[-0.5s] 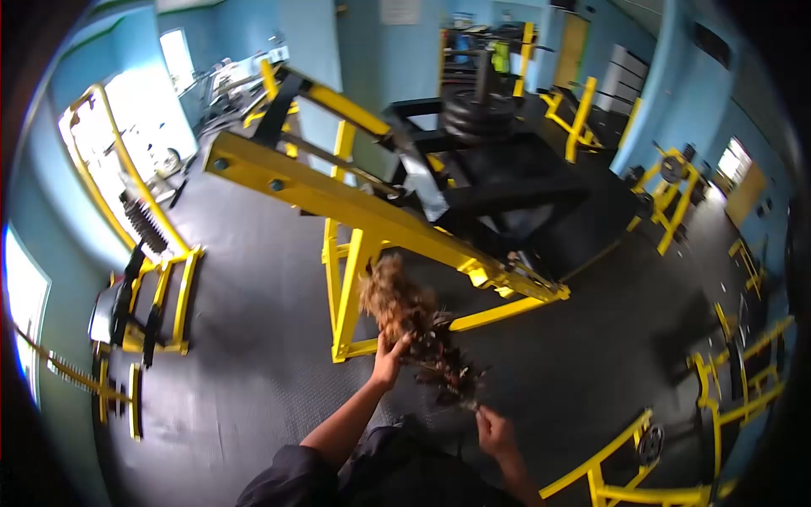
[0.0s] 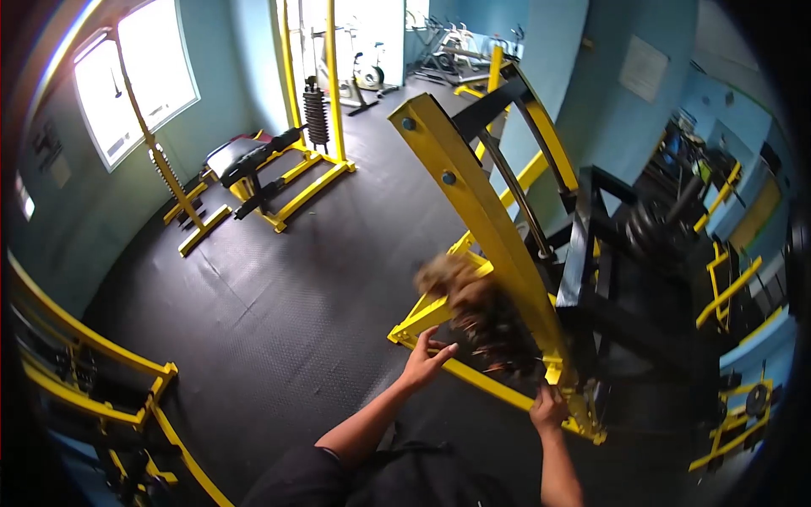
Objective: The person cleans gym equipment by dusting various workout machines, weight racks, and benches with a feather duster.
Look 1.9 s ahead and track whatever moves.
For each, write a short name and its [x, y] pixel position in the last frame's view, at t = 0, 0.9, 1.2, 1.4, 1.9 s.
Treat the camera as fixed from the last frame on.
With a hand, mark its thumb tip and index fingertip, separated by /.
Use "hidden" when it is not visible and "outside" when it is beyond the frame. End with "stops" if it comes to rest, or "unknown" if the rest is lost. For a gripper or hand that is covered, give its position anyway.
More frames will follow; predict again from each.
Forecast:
brown feather duster: [483, 322] [429, 302] [465, 291] [459, 287] [435, 298]
left hand: [454, 348]/[438, 328] [402, 289]/[395, 272] [407, 287]/[406, 274] [406, 295]/[408, 281] [384, 304]/[385, 296]
right hand: [540, 393]/[539, 382] [431, 350]/[428, 354] [427, 345]/[426, 346] [419, 344]/[417, 345] [409, 342]/[408, 345]

